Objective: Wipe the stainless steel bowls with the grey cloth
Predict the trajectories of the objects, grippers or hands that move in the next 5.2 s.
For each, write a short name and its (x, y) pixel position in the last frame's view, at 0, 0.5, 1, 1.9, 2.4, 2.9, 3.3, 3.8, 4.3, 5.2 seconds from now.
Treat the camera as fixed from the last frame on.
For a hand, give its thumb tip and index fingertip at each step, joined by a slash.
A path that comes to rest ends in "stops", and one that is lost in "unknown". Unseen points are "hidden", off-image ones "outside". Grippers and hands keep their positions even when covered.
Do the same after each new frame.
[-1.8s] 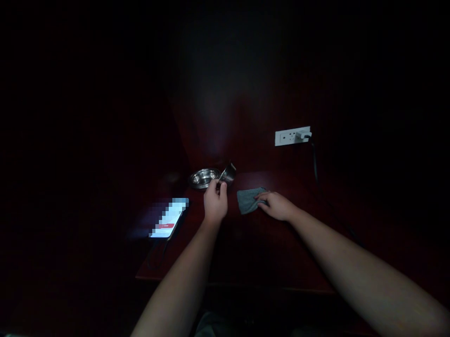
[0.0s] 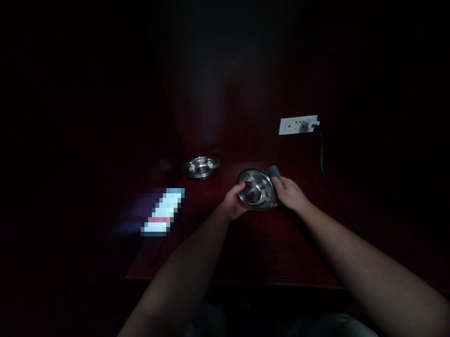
stainless steel bowl: (255, 190) (256, 192) (258, 193) (265, 197) (261, 193) stops
grey cloth: (274, 175) (259, 182) (255, 199) (255, 192) (260, 188) (261, 204) (263, 203) (266, 187) (275, 173) (258, 190)
left hand: (245, 183)/(255, 186) (248, 184)/(253, 179) (253, 189)/(255, 177) (246, 180)/(267, 193) (256, 193)/(262, 185) (255, 190)/(259, 182) (252, 184)/(260, 184) (251, 184)/(263, 185) (250, 184)/(262, 186) (247, 179)/(264, 183)
right hand: (272, 178)/(273, 189) (260, 194)/(257, 191) (257, 203)/(248, 200) (255, 197)/(250, 197) (262, 192)/(257, 192) (261, 207)/(252, 206) (261, 203)/(260, 201) (268, 184)/(265, 182) (278, 183)/(266, 174) (262, 201)/(252, 194)

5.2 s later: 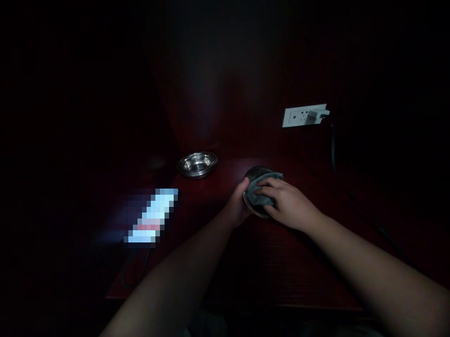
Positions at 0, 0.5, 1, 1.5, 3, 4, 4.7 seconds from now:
grey cloth: (261, 190) (260, 190) (260, 191) (261, 191) (263, 203) (294, 169) (260, 189)
left hand: (247, 178)/(267, 182) (247, 178)/(267, 181) (247, 178)/(267, 181) (250, 179)/(267, 183) (257, 185)/(264, 178) (248, 178)/(267, 182) (247, 177)/(267, 183)
right hand: (265, 202)/(254, 194) (262, 204)/(253, 195) (261, 205)/(254, 195) (263, 205)/(259, 199) (267, 210)/(259, 212) (299, 165)/(299, 161) (269, 201)/(259, 200)

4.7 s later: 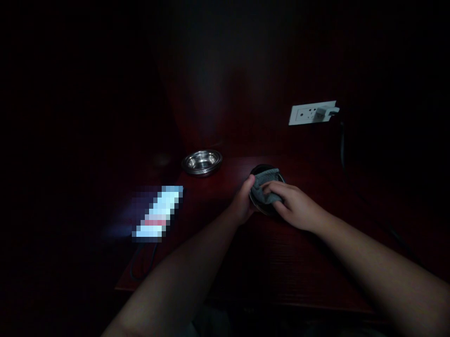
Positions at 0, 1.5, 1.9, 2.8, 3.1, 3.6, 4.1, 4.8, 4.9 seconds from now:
grey cloth: (266, 187) (270, 188) (273, 188) (265, 198) (267, 195) (272, 193) (271, 189) stops
left hand: (252, 175)/(273, 182) (257, 179)/(276, 185) (260, 181)/(271, 182) (255, 174)/(276, 184) (254, 175)/(276, 187) (258, 178)/(277, 187) stops
right hand: (275, 200)/(265, 199) (266, 205)/(256, 192) (271, 200)/(270, 199) (262, 212)/(261, 208) (264, 209)/(261, 204) (265, 199)/(264, 196) (268, 198)/(267, 194) stops

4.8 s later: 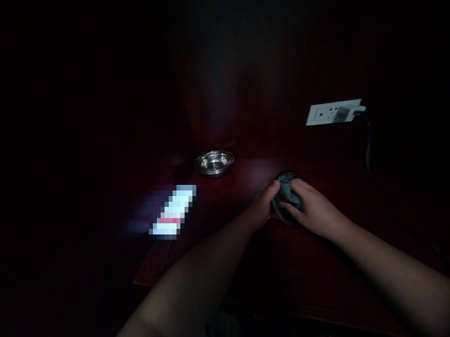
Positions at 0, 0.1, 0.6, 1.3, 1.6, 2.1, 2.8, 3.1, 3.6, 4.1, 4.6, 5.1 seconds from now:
grey cloth: (287, 190) (287, 190) (286, 191) (282, 201) (284, 199) (290, 188) (287, 186) (287, 193) (287, 202) (289, 194) (289, 188) (287, 197)
left hand: (277, 181)/(288, 184) (276, 181)/(287, 184) (278, 183)/(284, 183) (269, 177)/(294, 190) (266, 178)/(294, 191) (271, 180)/(305, 196) (265, 177)/(298, 191) (267, 178)/(299, 190) (270, 180)/(299, 195) (271, 178)/(298, 192) (284, 192)/(292, 194) (285, 195)/(289, 187)
right hand: (283, 201)/(287, 199) (283, 201)/(286, 198) (292, 200)/(283, 195) (288, 214)/(281, 215) (284, 210)/(279, 212) (290, 200)/(281, 196) (294, 198)/(284, 194) (293, 206)/(288, 205) (287, 214)/(286, 214) (281, 207)/(278, 197) (286, 200)/(283, 193) (291, 212)/(281, 205)

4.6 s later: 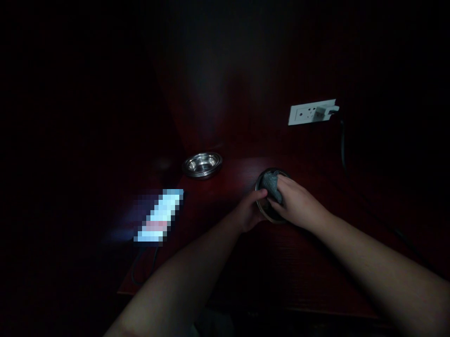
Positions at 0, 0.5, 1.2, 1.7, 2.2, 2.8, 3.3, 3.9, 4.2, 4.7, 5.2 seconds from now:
grey cloth: (272, 186) (271, 196) (275, 197) (275, 196) (277, 191) (275, 184) (273, 190) (268, 199) (268, 194) (271, 185) (270, 187)
left hand: (266, 191)/(275, 192) (268, 194)/(272, 185) (268, 188)/(277, 187) (269, 188)/(276, 186) (268, 187)/(278, 186) (268, 187)/(278, 188) (266, 191)/(272, 188) (264, 185)/(272, 182) stops
right hand: (270, 199)/(267, 192) (275, 209)/(266, 204) (268, 212)/(267, 209) (268, 211)/(267, 210) (266, 202)/(265, 199) (272, 194)/(269, 191) (275, 200)/(271, 195) (267, 211)/(266, 210) (266, 209)/(258, 196) (266, 201)/(264, 187) (267, 203)/(264, 192)

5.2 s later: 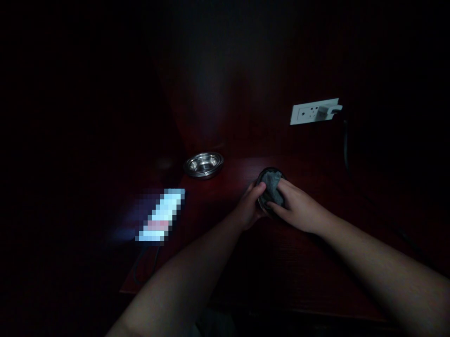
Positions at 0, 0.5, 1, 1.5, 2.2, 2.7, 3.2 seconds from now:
grey cloth: (272, 187) (271, 187) (271, 187) (268, 187) (267, 193) (266, 194) (265, 196)
left hand: (264, 183)/(271, 181) (262, 181)/(273, 184) (264, 183)/(272, 183) (252, 178)/(266, 180) (251, 178)/(254, 179) unknown
right hand: (269, 203)/(266, 192) (268, 202)/(266, 192) (268, 202)/(265, 191) (268, 202)/(267, 196) (270, 207)/(264, 207) (270, 209)/(267, 211) (270, 211)/(265, 213)

